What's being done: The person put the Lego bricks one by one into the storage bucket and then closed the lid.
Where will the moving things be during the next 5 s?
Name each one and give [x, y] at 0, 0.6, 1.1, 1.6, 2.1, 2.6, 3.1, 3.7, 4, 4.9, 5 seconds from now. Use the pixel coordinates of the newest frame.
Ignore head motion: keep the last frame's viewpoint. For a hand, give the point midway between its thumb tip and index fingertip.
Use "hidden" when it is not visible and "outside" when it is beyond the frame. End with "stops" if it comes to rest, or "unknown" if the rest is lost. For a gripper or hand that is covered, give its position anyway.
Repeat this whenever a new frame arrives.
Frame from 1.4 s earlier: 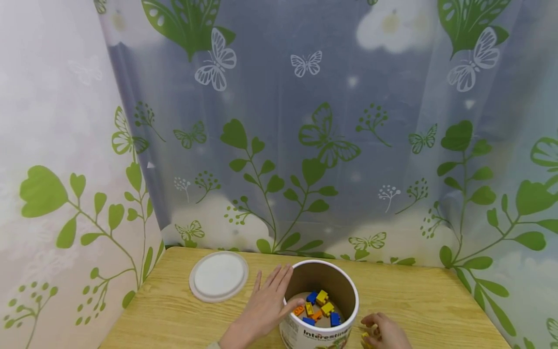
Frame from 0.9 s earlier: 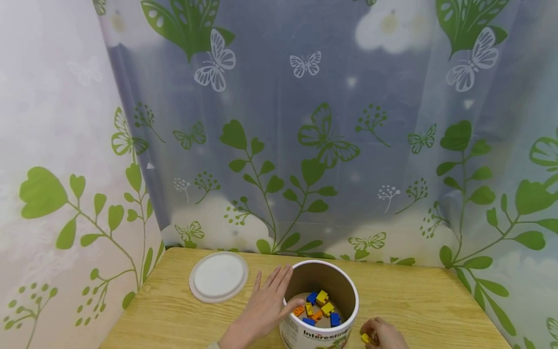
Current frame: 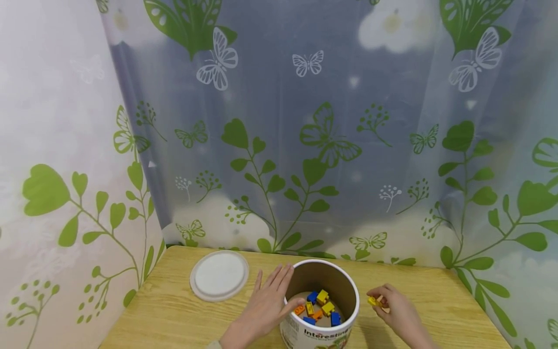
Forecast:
yellow Lego brick: [373, 302] [366, 284] [343, 276] [323, 286] hidden hidden hidden hidden hidden hidden hidden
right hand: [365, 296] [357, 279] [337, 272] [320, 280] [318, 278] [316, 272] [298, 265] [257, 259] [246, 257] [249, 274] [250, 275]

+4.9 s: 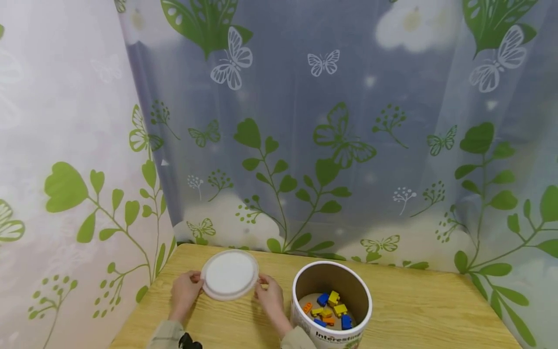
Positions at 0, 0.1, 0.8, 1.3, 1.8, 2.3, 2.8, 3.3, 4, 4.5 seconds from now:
round white bucket lid: [229, 273] [230, 274] [230, 297] [227, 294] [223, 275] [232, 263] [267, 257] [304, 261] [325, 269] [330, 260]
left hand: [205, 272] [205, 273] [205, 284] [202, 281] [197, 263] [204, 249] [235, 241] [269, 244] [288, 248] [290, 247]
right hand: [259, 274] [260, 275] [262, 289] [261, 283] [258, 263] [268, 251] [301, 248] [336, 253] [360, 262] [365, 257]

